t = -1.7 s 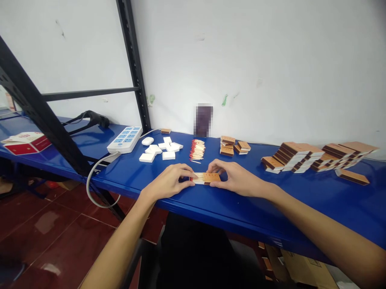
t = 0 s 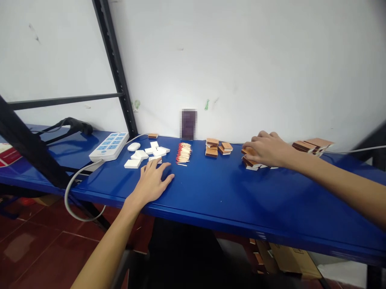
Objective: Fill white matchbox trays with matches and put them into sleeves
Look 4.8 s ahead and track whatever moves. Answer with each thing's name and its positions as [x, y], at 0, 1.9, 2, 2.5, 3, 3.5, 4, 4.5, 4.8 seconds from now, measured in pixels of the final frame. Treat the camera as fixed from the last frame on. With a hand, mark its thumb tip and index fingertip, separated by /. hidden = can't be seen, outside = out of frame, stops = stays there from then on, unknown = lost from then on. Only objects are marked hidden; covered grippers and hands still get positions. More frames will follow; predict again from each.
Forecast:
brown matchbox sleeve: [249, 150] hidden [262, 147] [264, 146] [267, 147] stops
white matchbox tray: [155, 160] [163, 164] [163, 164] [164, 164] [166, 165] [175, 179] [179, 178] stops
left hand: [172, 174]/[171, 164] [175, 175]/[178, 169] [175, 175]/[178, 169] [175, 175]/[177, 170] [176, 177]/[180, 172] [178, 180]/[184, 179] [174, 182]/[183, 172] [176, 173]/[180, 167] [173, 171]/[180, 165]

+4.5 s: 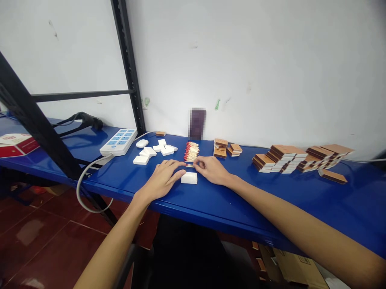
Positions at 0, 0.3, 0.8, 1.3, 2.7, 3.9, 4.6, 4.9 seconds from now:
left hand: [185, 171]/[189, 165] [182, 169]/[188, 164] [176, 165]/[183, 158] [185, 149]/[187, 153] [177, 153]/[183, 155] [186, 162]/[185, 163] stops

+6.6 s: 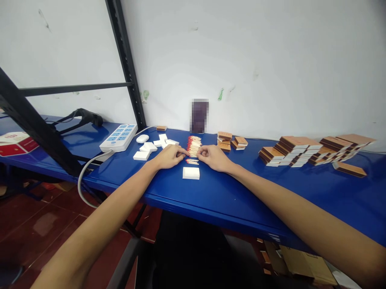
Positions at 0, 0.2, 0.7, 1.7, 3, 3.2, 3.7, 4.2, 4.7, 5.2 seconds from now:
left hand: [184, 155]/[190, 156] [183, 156]/[190, 156] [182, 157]/[189, 157] [183, 157]/[190, 158] [182, 157]/[187, 157] [183, 157]/[187, 157] [190, 162]/[189, 159] stops

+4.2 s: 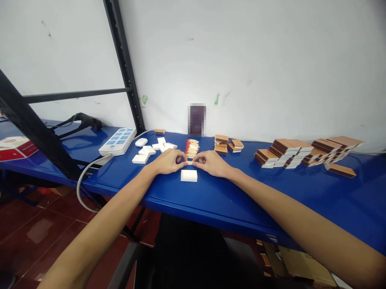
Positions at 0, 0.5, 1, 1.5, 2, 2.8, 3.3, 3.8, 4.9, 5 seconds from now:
bunch of red-tipped matches: [190, 162] [190, 162] [190, 162] [190, 162] [191, 161] [189, 172] [190, 174] stops
left hand: [188, 164]/[186, 163] [188, 163]/[186, 164] [189, 163]/[186, 163] [189, 162]/[186, 163] [189, 161]/[185, 163] [186, 173]/[183, 176] [189, 174]/[189, 177] [187, 172]/[189, 177] [186, 183]/[183, 181] [187, 184]/[185, 179]
right hand: [193, 163]/[193, 165] [193, 163]/[194, 165] [194, 163]/[195, 165] [194, 163]/[196, 164] [193, 162]/[196, 164] [194, 174]/[197, 178] [194, 178]/[197, 183] [196, 176]/[195, 180] [196, 183]/[195, 180] [196, 183]/[196, 180]

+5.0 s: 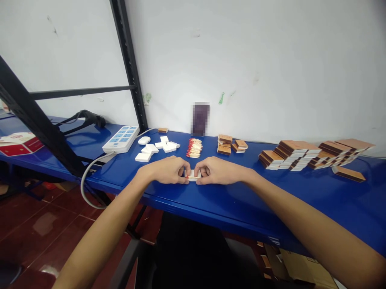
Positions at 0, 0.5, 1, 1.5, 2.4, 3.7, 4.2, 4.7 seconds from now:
left hand: [189, 184]/[187, 178] [185, 151]/[189, 152] [186, 154]/[190, 154] [185, 155]/[188, 156] [186, 159]/[188, 159] stops
right hand: [199, 182]/[198, 179] [198, 160]/[196, 159] [198, 159]/[196, 159] [198, 159]/[196, 159] [199, 159]/[197, 160] [201, 163]/[199, 164] [199, 163]/[198, 164] [199, 161]/[197, 162]

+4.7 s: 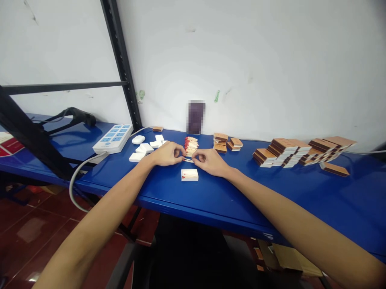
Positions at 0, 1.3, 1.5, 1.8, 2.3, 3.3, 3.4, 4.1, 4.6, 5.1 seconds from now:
left hand: [182, 159]/[184, 159] [183, 158]/[185, 159] [183, 158]/[185, 159] [181, 154]/[183, 155] [178, 154]/[183, 154] [186, 153]/[185, 152] [186, 153]/[185, 152] [186, 152]/[184, 152] [186, 152]/[184, 150] [184, 155]/[185, 156]

